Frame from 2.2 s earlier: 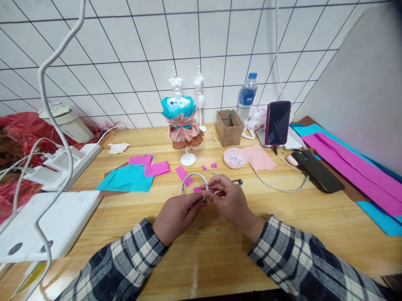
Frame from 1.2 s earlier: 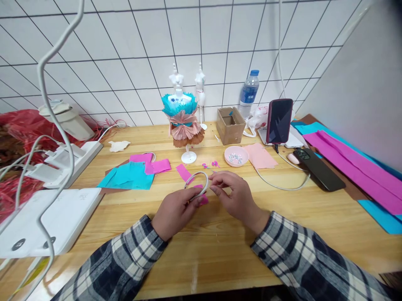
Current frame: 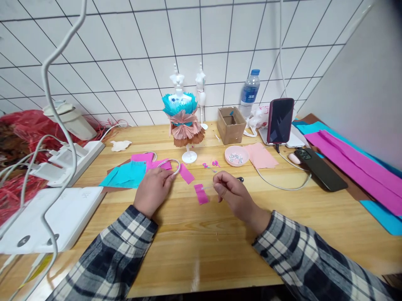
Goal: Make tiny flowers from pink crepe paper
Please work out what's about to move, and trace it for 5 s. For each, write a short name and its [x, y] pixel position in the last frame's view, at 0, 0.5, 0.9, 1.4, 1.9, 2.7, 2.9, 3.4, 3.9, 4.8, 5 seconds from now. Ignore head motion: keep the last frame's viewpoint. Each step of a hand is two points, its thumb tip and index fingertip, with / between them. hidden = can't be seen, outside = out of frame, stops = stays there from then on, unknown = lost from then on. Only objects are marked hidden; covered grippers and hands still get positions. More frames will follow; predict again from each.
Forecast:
short white tape strip: hidden [202, 196] [203, 190] [203, 181] [204, 183] [200, 186] [201, 186] [202, 188] [200, 187] [206, 190] [206, 189]
left hand: [174, 176]/[175, 174] [192, 188]/[197, 187] [202, 194]/[203, 198] [193, 188]/[209, 183] [203, 196]/[209, 191] [198, 192]/[205, 195] [199, 192]/[206, 194] [202, 194]/[207, 197] [199, 193]/[205, 196] [201, 198]/[206, 201] [199, 199]/[204, 203]
right hand: [214, 186]/[215, 190] [209, 191]/[212, 195] [209, 187]/[209, 184] [208, 191]/[204, 186] [208, 188]/[208, 190] [205, 196]/[197, 193] [205, 195]/[199, 190] [207, 193]/[203, 189] [206, 197]/[197, 192] [211, 190]/[211, 192] [213, 189]/[213, 190]

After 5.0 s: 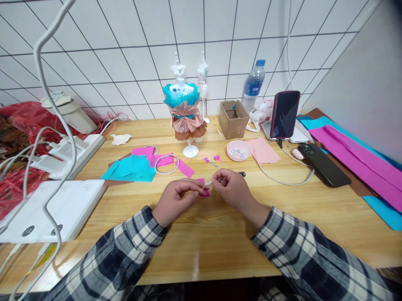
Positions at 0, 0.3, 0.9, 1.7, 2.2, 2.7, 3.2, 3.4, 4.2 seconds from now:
short white tape strip: [208, 183] [210, 179] [242, 114] hidden hidden hidden hidden hidden hidden
left hand: [200, 193]/[206, 196] [201, 194]/[206, 197] [204, 192]/[211, 193] [199, 192]/[206, 194] [204, 202]/[205, 208] [197, 192]/[199, 198] [195, 186]/[200, 187] [195, 185]/[208, 177] [197, 186]/[198, 193]
right hand: [215, 183]/[215, 184] [218, 178]/[218, 180] [248, 117]/[247, 118] [239, 129]/[236, 118] [209, 198]/[202, 195] [208, 197]/[199, 183] [197, 196]/[196, 181] [199, 192]/[198, 179] [201, 190]/[202, 188]

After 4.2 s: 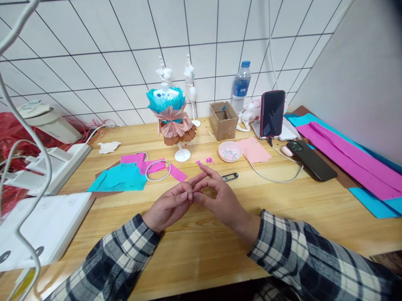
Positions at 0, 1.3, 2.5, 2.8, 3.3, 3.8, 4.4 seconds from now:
left hand: [188, 193]/[189, 200] [195, 193]/[195, 201] [221, 194]/[215, 191] [221, 192]/[216, 186] [219, 191]/[216, 187] [214, 188]/[209, 187] [216, 190]/[209, 187]
right hand: [192, 196]/[194, 194] [198, 195]/[196, 195] [221, 170]/[221, 174] [225, 170]/[224, 171] [226, 173]/[220, 173] [223, 172]/[217, 169] [220, 175]/[215, 174]

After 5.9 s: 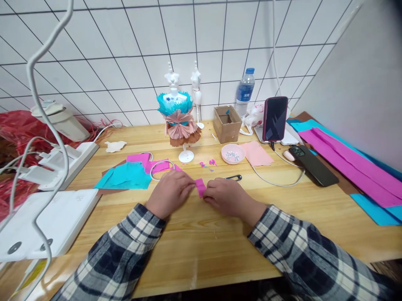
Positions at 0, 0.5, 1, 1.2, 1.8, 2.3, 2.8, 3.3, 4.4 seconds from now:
left hand: [195, 187]/[196, 186] [200, 192]/[201, 193] [203, 195]/[204, 197] stops

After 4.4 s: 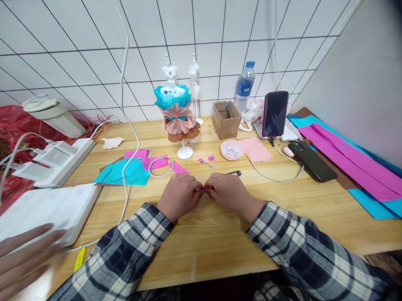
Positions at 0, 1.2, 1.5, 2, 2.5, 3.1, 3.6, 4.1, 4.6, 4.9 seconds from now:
right hand: [209, 188]/[208, 190] [209, 188]/[205, 182] [210, 187]/[209, 189] [210, 189]/[211, 190] [209, 188]/[210, 191] [209, 191]/[209, 191] [208, 187]/[209, 188] [209, 189]/[210, 190] [210, 190]/[210, 191] [212, 180]/[212, 172]

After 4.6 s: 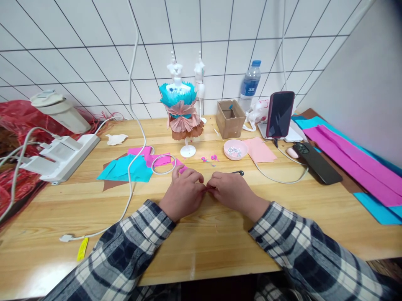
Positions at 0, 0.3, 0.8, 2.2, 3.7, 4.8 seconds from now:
small pink crepe paper strip: [208, 188] [206, 188] [207, 185] [205, 178] [208, 179] [211, 191]
left hand: [204, 189]/[205, 193] [204, 189]/[203, 192] [204, 186]/[204, 189] [202, 181]/[202, 184] [207, 182]/[207, 183] [206, 191]/[210, 194]
right hand: [212, 189]/[212, 190] [215, 178]/[214, 171] [219, 167]/[219, 168] [204, 182]/[207, 185] [206, 180]/[209, 180] [210, 190]/[213, 191]

